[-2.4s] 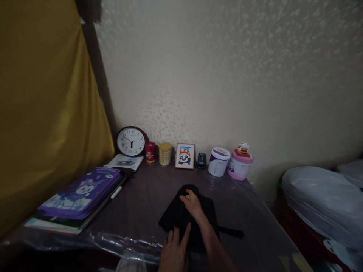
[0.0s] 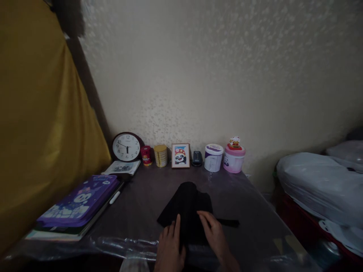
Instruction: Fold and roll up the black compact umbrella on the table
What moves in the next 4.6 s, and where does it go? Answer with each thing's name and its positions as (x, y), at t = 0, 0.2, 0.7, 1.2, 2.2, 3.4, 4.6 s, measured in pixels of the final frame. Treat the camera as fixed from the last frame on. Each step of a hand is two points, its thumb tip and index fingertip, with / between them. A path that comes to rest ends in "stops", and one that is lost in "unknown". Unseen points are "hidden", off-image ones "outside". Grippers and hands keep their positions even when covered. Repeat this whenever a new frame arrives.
right hand: (202, 214)/(197, 212) (213, 211)/(209, 207) (206, 210)/(203, 215) (208, 201)/(205, 195) (206, 194)/(202, 194) (206, 195)/(205, 198) (201, 199)/(200, 196)

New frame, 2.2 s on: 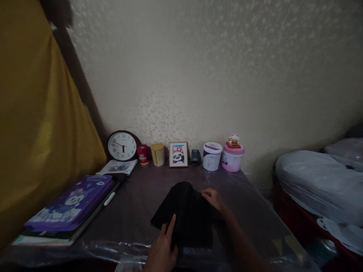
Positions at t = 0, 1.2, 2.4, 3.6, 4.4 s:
right hand: (204, 194)/(200, 194) (204, 195)/(203, 198) (199, 200)/(198, 196) (171, 200)/(168, 199) (180, 189)/(177, 186)

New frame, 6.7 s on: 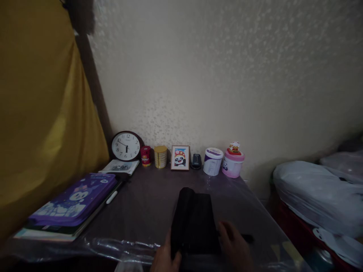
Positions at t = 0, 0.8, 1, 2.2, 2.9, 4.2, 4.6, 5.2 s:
left hand: (175, 251)/(172, 227) (176, 253)/(170, 227) (176, 255)/(170, 228) (174, 256)/(176, 227) (174, 257)/(173, 230) (176, 254)/(172, 226) (176, 255)/(171, 229) (175, 264)/(177, 227)
right hand: (218, 225)/(218, 225) (183, 197)/(185, 192) (173, 203)/(175, 195) (181, 214)/(176, 212) (169, 207)/(167, 211) (192, 208)/(193, 201) (172, 210)/(175, 199) (169, 212)/(173, 201)

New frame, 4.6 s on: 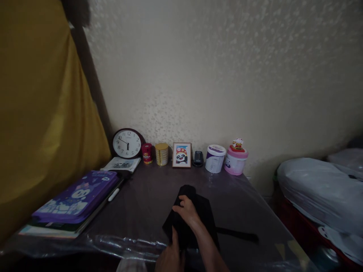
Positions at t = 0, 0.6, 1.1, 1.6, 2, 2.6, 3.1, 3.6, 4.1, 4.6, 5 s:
left hand: (178, 253)/(173, 227) (178, 262)/(179, 225) (175, 258)/(174, 225) (176, 254)/(170, 226) (177, 256)/(171, 228) (178, 253)/(170, 227) stops
right hand: (174, 208)/(178, 197) (171, 210)/(175, 199) (174, 215)/(170, 217) (182, 192)/(178, 191) (170, 211)/(166, 216) (216, 216)/(213, 216) (205, 214)/(204, 212) (177, 204)/(180, 194) (171, 206)/(172, 205) (174, 208)/(170, 211) (181, 202)/(175, 200)

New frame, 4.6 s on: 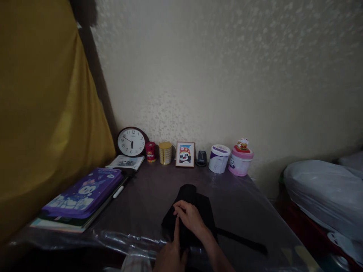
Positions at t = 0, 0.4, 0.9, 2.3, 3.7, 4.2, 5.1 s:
right hand: (178, 207)/(173, 210) (184, 202)/(179, 200) (178, 200)/(174, 201) (208, 210)/(205, 210) (179, 206)/(175, 203) (180, 211)/(174, 211) (169, 218)/(162, 224)

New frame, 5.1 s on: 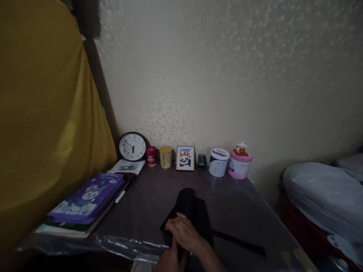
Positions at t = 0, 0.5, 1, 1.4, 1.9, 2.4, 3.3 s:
right hand: (170, 223)/(163, 229) (214, 214)/(210, 215) (201, 207)/(199, 207) (186, 201)/(188, 196) (179, 206)/(181, 199) (177, 213)/(172, 209) (188, 194)/(189, 187)

